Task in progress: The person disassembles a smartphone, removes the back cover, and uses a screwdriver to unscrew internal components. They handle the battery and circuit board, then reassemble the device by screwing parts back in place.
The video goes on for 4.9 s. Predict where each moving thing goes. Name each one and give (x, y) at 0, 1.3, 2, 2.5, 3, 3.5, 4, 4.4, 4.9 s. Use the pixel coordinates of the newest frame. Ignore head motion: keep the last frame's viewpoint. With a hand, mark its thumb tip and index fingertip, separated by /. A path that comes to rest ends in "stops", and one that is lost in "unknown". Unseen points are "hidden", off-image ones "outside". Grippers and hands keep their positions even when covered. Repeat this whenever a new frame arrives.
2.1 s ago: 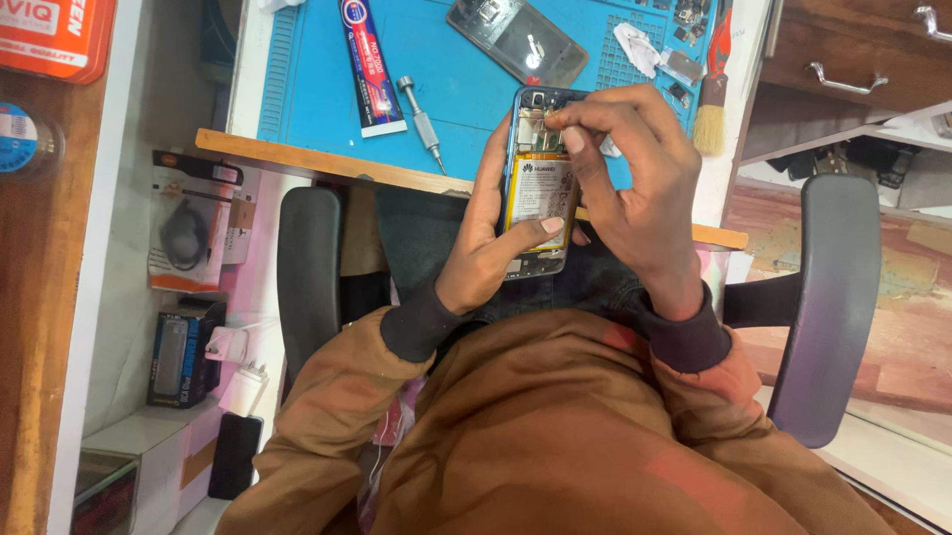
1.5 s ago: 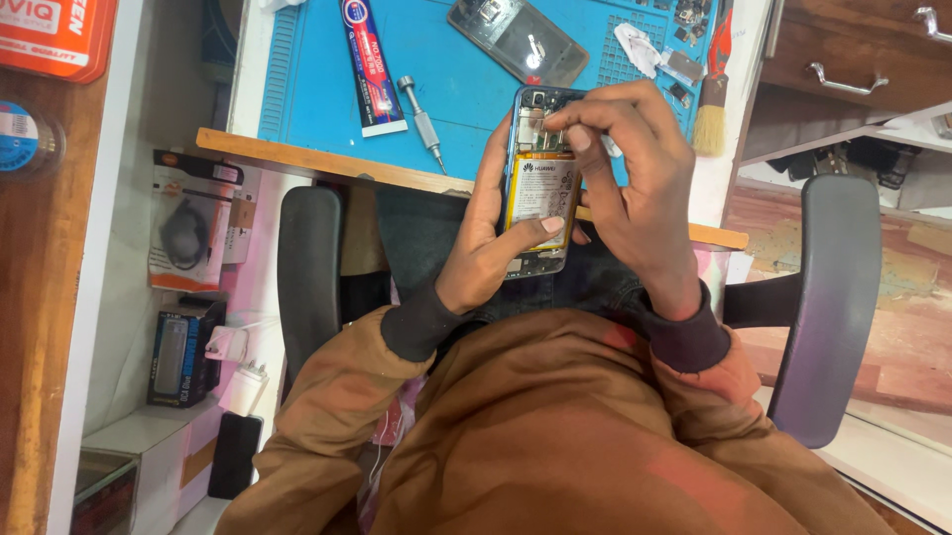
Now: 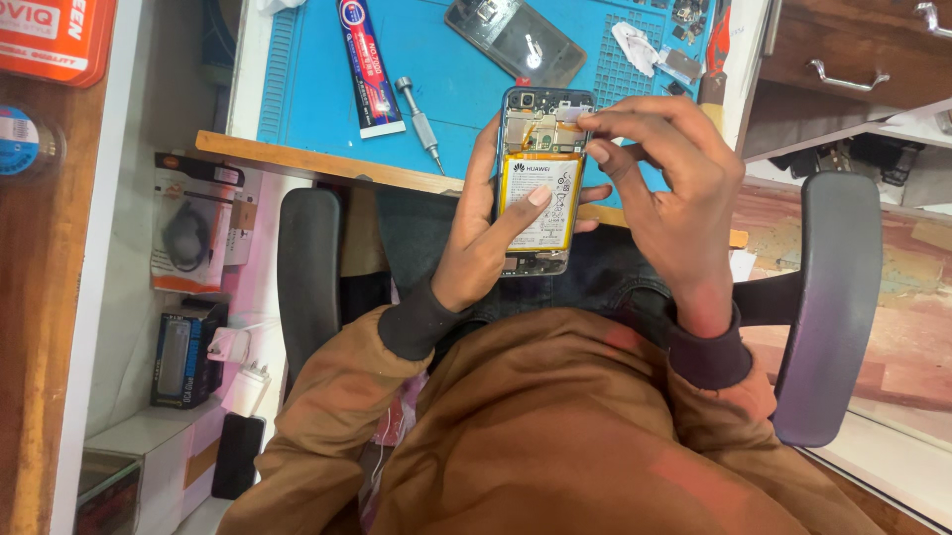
blue Huawei smartphone without back cover: (541, 181) (521, 204) (525, 202) stops
left hand: (540, 190)/(521, 102) (504, 154)/(496, 150) (507, 159)/(502, 123) (502, 158)/(502, 123) (495, 159)/(504, 124) (510, 166)/(501, 123) (508, 167)/(504, 123) stops
right hand: (593, 142)/(592, 125) (552, 184)/(555, 157) (567, 160)/(564, 128) (575, 147)/(553, 114) (556, 154)/(548, 118) (555, 158)/(550, 119) stops

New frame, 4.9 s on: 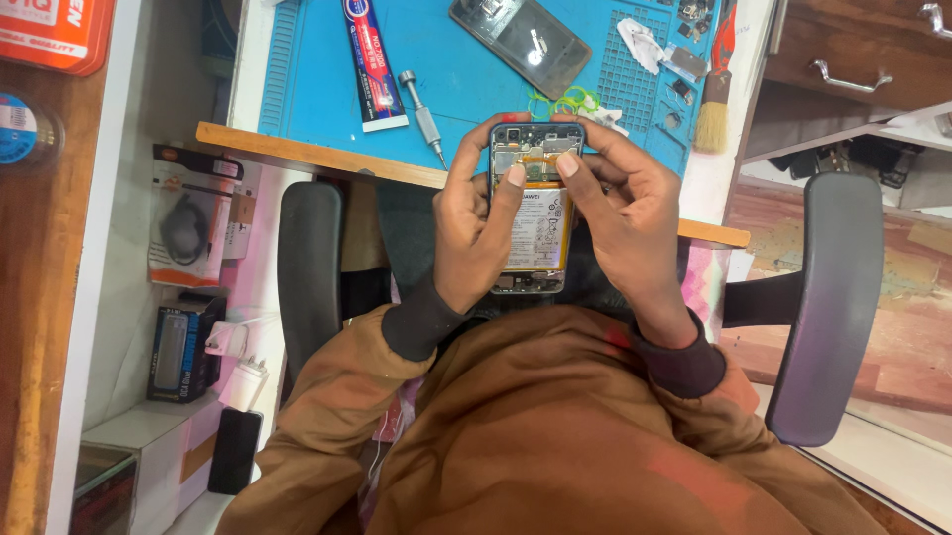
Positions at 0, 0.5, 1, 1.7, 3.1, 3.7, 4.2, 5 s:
left hand: (520, 170)/(513, 119) (522, 172)/(516, 120) (518, 170)/(514, 117) (516, 165)/(521, 126) (534, 184)/(502, 109) stops
right hand: (566, 161)/(564, 120) (567, 163)/(564, 122) (570, 173)/(564, 122) (566, 163)/(561, 124) (551, 198)/(538, 180) (557, 187)/(548, 189) (552, 187)/(541, 200) (553, 187)/(541, 197)

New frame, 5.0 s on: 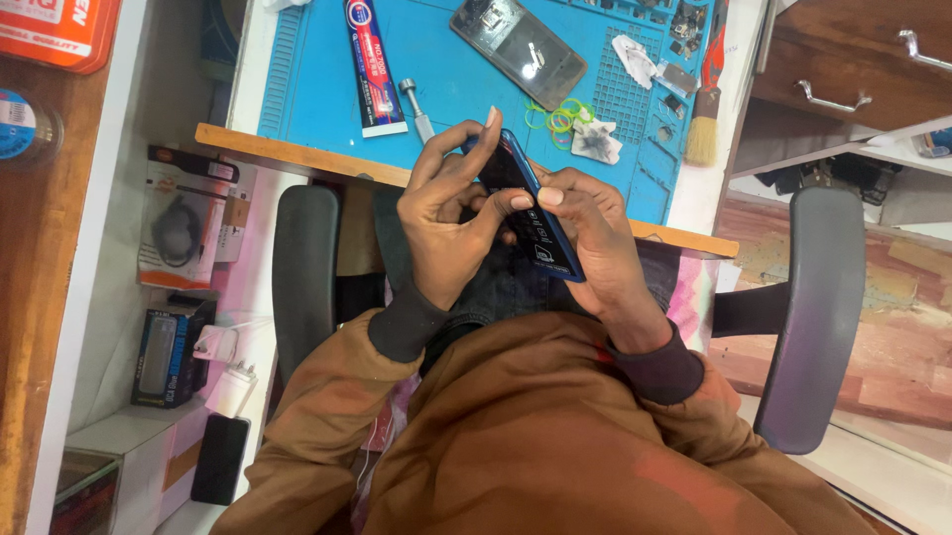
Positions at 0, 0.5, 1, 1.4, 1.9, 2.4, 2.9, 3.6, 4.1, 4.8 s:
blue Huawei smartphone without back cover: (531, 204) (531, 202) (530, 200) (522, 192) (522, 193) (514, 187) (524, 183) (545, 144) (551, 158) (541, 178)
left hand: (533, 195)/(499, 120) (531, 194)/(499, 118) (528, 192)/(497, 118) (499, 156)/(477, 96) (488, 153)/(480, 123) (484, 151)/(476, 121) (463, 132)/(483, 134) (559, 225)/(526, 140) (519, 186)/(514, 127) (517, 179)/(499, 145)
right hand: (549, 193)/(536, 202) (548, 189)/(537, 198) (548, 191)/(537, 200) (570, 186)/(522, 157) (566, 188)/(517, 138) (549, 182)/(518, 153) (557, 181)/(530, 151) (593, 181)/(555, 151) (558, 188)/(609, 107) (549, 210)/(598, 142)

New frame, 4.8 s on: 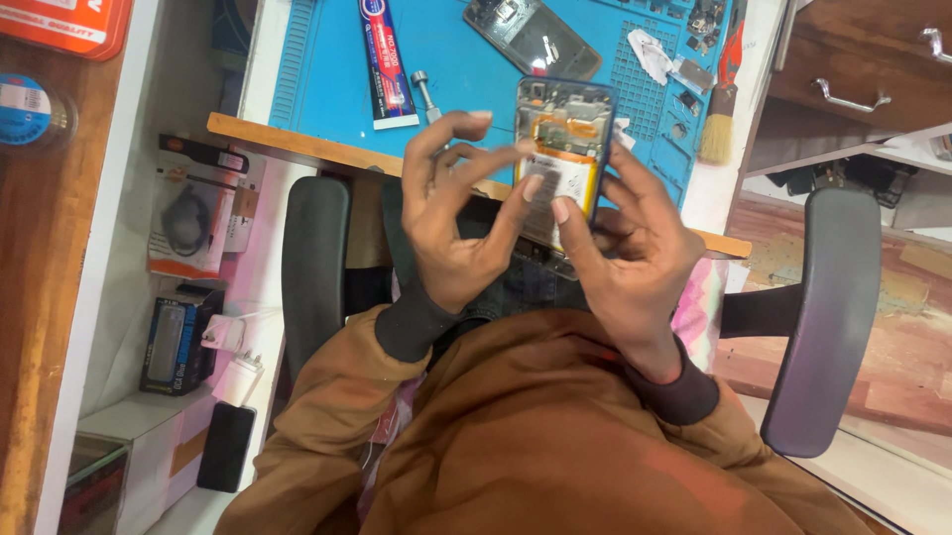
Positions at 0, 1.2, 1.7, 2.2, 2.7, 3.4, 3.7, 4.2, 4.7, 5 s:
blue Huawei smartphone without back cover: (556, 175) (528, 194) (528, 191) (516, 202) (541, 192) (551, 187) (547, 188) (564, 185) (575, 197) (575, 198)
left hand: (532, 176)/(517, 140) (519, 184)/(538, 174) (535, 186)/(538, 171) (515, 175)/(522, 183) (510, 161)/(493, 160) (513, 165)/(509, 147) (509, 160)/(501, 147) (536, 187)/(517, 117) (552, 218)/(538, 140) (552, 219)/(539, 140)
right hand: (564, 209)/(615, 141) (536, 220)/(566, 158) (537, 217)/(568, 157) (525, 222)/(550, 163) (557, 211)/(584, 142) (560, 216)/(601, 148) (559, 213)/(598, 147) (582, 197)/(601, 137) (563, 186)/(584, 128) (571, 183)/(587, 129)

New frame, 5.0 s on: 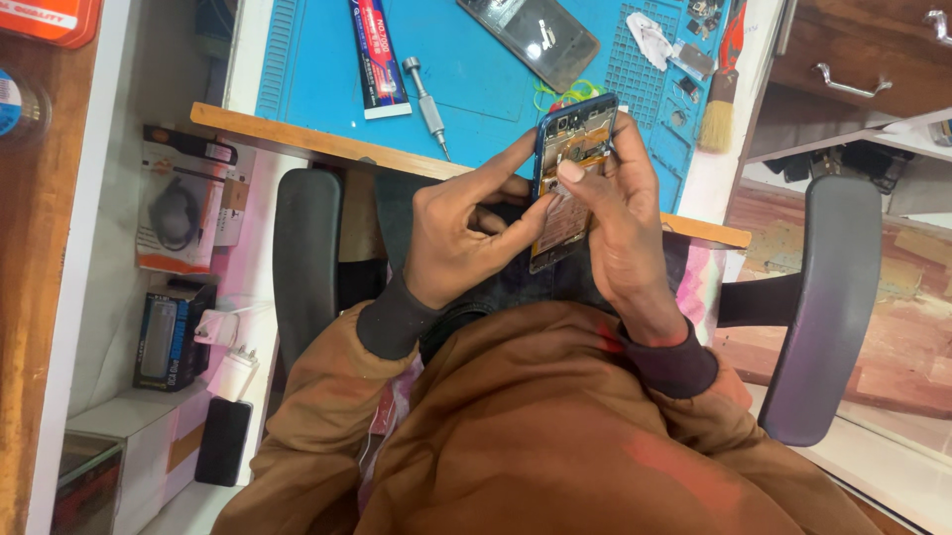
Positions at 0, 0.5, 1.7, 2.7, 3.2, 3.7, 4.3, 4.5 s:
right hand: (566, 169)/(581, 113) (554, 175)/(573, 118) (557, 170)/(563, 114) (551, 170)/(557, 128) (554, 167)/(554, 124) (550, 168)/(551, 120) (554, 170)/(556, 120) (559, 175)/(561, 119)

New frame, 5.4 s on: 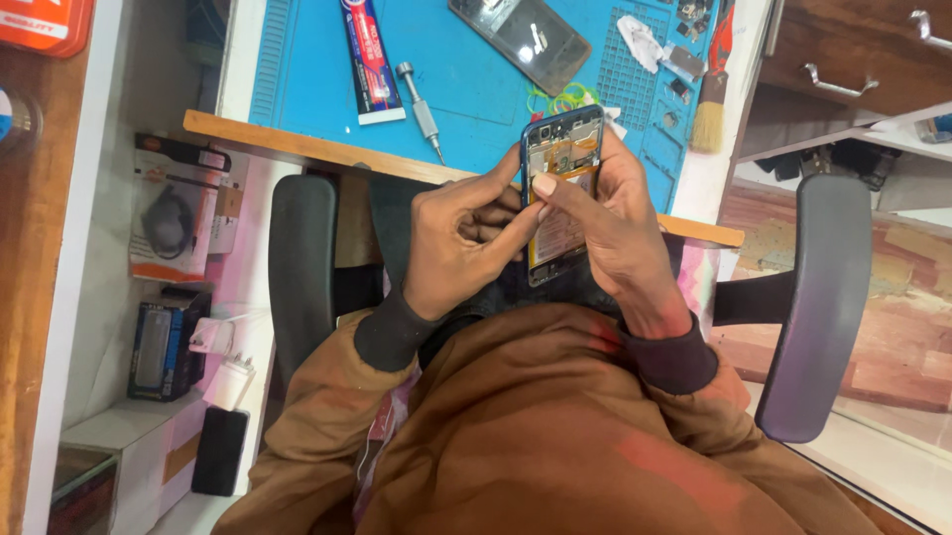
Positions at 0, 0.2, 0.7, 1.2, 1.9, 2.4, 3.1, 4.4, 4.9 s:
blue Huawei smartphone without back cover: (561, 195) (559, 196) (548, 192) (546, 202) (537, 205) (536, 209) (540, 210) stops
left hand: (538, 211)/(526, 141) (539, 210)/(522, 135) (518, 185)/(508, 134) (517, 191)/(504, 140) (505, 176)/(504, 136) (506, 186)/(497, 140) (509, 197)/(497, 148) (518, 204)/(498, 152) (517, 205)/(498, 156)
right hand: (540, 177)/(544, 130) (544, 178)/(544, 127) (533, 178)/(544, 140) (527, 181)/(538, 139) (578, 167)/(549, 119) (574, 177)/(557, 109) (586, 171)/(555, 111) (587, 174)/(554, 132) (586, 175)/(556, 123)

